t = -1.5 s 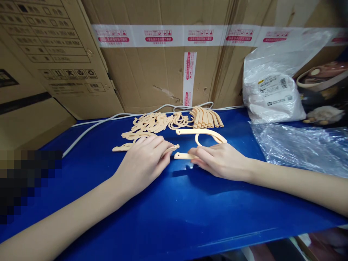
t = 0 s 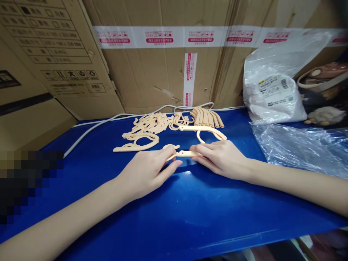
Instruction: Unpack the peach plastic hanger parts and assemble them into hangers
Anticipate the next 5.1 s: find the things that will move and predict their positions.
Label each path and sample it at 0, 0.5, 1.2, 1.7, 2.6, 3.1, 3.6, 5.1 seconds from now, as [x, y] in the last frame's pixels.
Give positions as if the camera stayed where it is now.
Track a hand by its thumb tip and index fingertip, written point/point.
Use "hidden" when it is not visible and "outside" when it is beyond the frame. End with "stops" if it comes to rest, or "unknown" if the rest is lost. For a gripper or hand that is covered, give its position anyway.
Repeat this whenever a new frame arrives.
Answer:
peach folding hanger body: [204, 138] [203, 139] [203, 140] [202, 146] [202, 145] [201, 145] [198, 144] [191, 146]
small peach hanger clip arm: [171, 157] [172, 160] [176, 162] [177, 161] [175, 163] [173, 166] [173, 171] [148, 150]
left hand: [178, 161]/[172, 165] [181, 165]/[172, 168] [180, 163]/[171, 164] [179, 164]/[168, 164] [179, 164]/[170, 167] [178, 164]/[169, 170] [179, 171]/[168, 174] [168, 162]/[167, 165]
right hand: [193, 158]/[193, 155] [194, 163]/[191, 157] [193, 164]/[194, 160] [192, 166]/[194, 164] [193, 166]/[190, 162] [192, 166]/[190, 162] [193, 170]/[190, 163] [199, 140]/[193, 141]

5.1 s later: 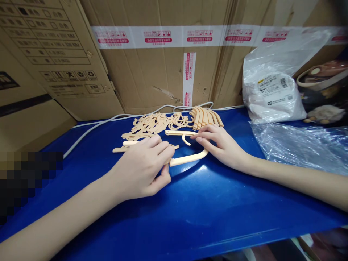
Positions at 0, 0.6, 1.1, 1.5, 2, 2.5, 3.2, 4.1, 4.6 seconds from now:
peach folding hanger body: [190, 146] [193, 143] [194, 144] [195, 144] [194, 144] [194, 145] [191, 145] [191, 163] [191, 165]
small peach hanger clip arm: [147, 151] [177, 144] [179, 145] [181, 148] [181, 150] [188, 155] [182, 159] [189, 171] [191, 173]
left hand: [167, 163]/[166, 166] [167, 157]/[172, 160] [166, 158]/[174, 160] [165, 160]/[175, 165] [174, 168]/[178, 162] [174, 167]/[179, 168] [170, 165]/[183, 158] [181, 177]/[188, 174] [185, 181]/[191, 178]
right hand: [198, 140]/[192, 142] [201, 135]/[195, 137] [201, 134]/[199, 135] [202, 134]/[199, 135] [200, 135]/[199, 134] [200, 137]/[198, 136] [200, 141]/[198, 140] [194, 157]/[185, 155] [191, 157]/[179, 150]

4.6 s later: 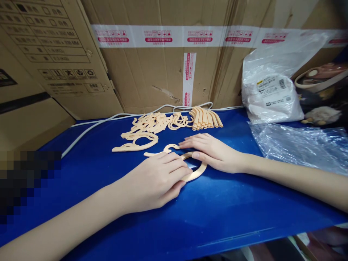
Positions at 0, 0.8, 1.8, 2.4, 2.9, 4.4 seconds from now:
peach folding hanger body: [191, 165] [185, 173] [168, 161] [167, 160] [175, 158] [176, 150]
small peach hanger clip arm: [191, 172] [194, 176] [176, 151] [175, 150] hidden hidden
small peach hanger clip arm: [163, 151] [204, 137] [191, 146] [201, 143] [197, 143] [200, 147]
left hand: [186, 180]/[191, 177] [172, 160]/[177, 165] [168, 154]/[168, 156] [168, 155]/[168, 153] [182, 171]/[179, 169] [181, 161]/[181, 163]
right hand: [191, 157]/[180, 150] [212, 120]/[210, 122] [195, 151]/[181, 140] [196, 149]/[190, 143] [195, 144]/[193, 145] [191, 153]/[192, 149]

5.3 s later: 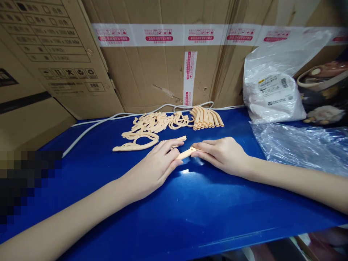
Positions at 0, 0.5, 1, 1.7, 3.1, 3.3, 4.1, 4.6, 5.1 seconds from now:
peach folding hanger body: [177, 150] [177, 152] [177, 152] [179, 154] [173, 163] [172, 162] [173, 161] [175, 162] [176, 161]
small peach hanger clip arm: [197, 150] [200, 154] [199, 154] [203, 157] [217, 171] [212, 167] [183, 167] [184, 170] [174, 167]
left hand: [181, 161]/[185, 160] [180, 162]/[188, 154] [181, 162]/[189, 157] [180, 164]/[190, 156] [177, 156]/[177, 148] [176, 155]/[176, 147] [176, 154]/[175, 147] [175, 159]/[176, 151] [158, 156]/[178, 155]
right hand: [194, 155]/[192, 151] [193, 157]/[192, 151] [194, 157]/[192, 153] [194, 160]/[193, 155] [204, 200]/[197, 163] [202, 194]/[194, 156] [198, 181]/[191, 167] [198, 173]/[188, 167] [198, 161]/[187, 158]

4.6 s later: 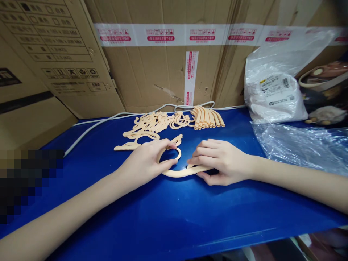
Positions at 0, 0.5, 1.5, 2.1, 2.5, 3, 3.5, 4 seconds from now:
peach folding hanger body: [176, 161] [178, 160] [184, 165] [190, 165] [188, 164] [183, 149] [184, 151] [185, 151]
small peach hanger clip arm: [185, 169] [175, 166] [190, 165] [200, 165] [183, 156] hidden hidden hidden
left hand: [177, 159]/[177, 151] [160, 155]/[179, 154] [170, 158]/[183, 157] [174, 166]/[185, 146] [184, 179]/[183, 143] [180, 164]/[179, 136] [182, 171]/[181, 137] [182, 177]/[182, 138]
right hand: [199, 173]/[190, 166] [199, 161]/[189, 157] [199, 153]/[189, 151] [195, 157]/[188, 148] [195, 165]/[187, 145] [196, 144]/[200, 149] [197, 145]/[204, 152] [198, 146]/[208, 153]

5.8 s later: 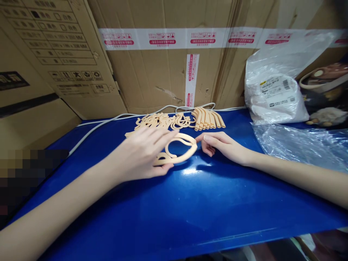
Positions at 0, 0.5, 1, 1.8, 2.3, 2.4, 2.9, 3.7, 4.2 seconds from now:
peach folding hanger body: [173, 149] [143, 139] [142, 139] [143, 139] [143, 139] [142, 139] stops
left hand: [169, 160]/[177, 133] [138, 142]/[142, 115] [135, 147]/[146, 121] [137, 145]/[146, 122] [137, 146]/[145, 122] [137, 146]/[142, 121] [126, 146]/[131, 123] stops
right hand: [201, 138]/[198, 150] [196, 156]/[193, 151] stops

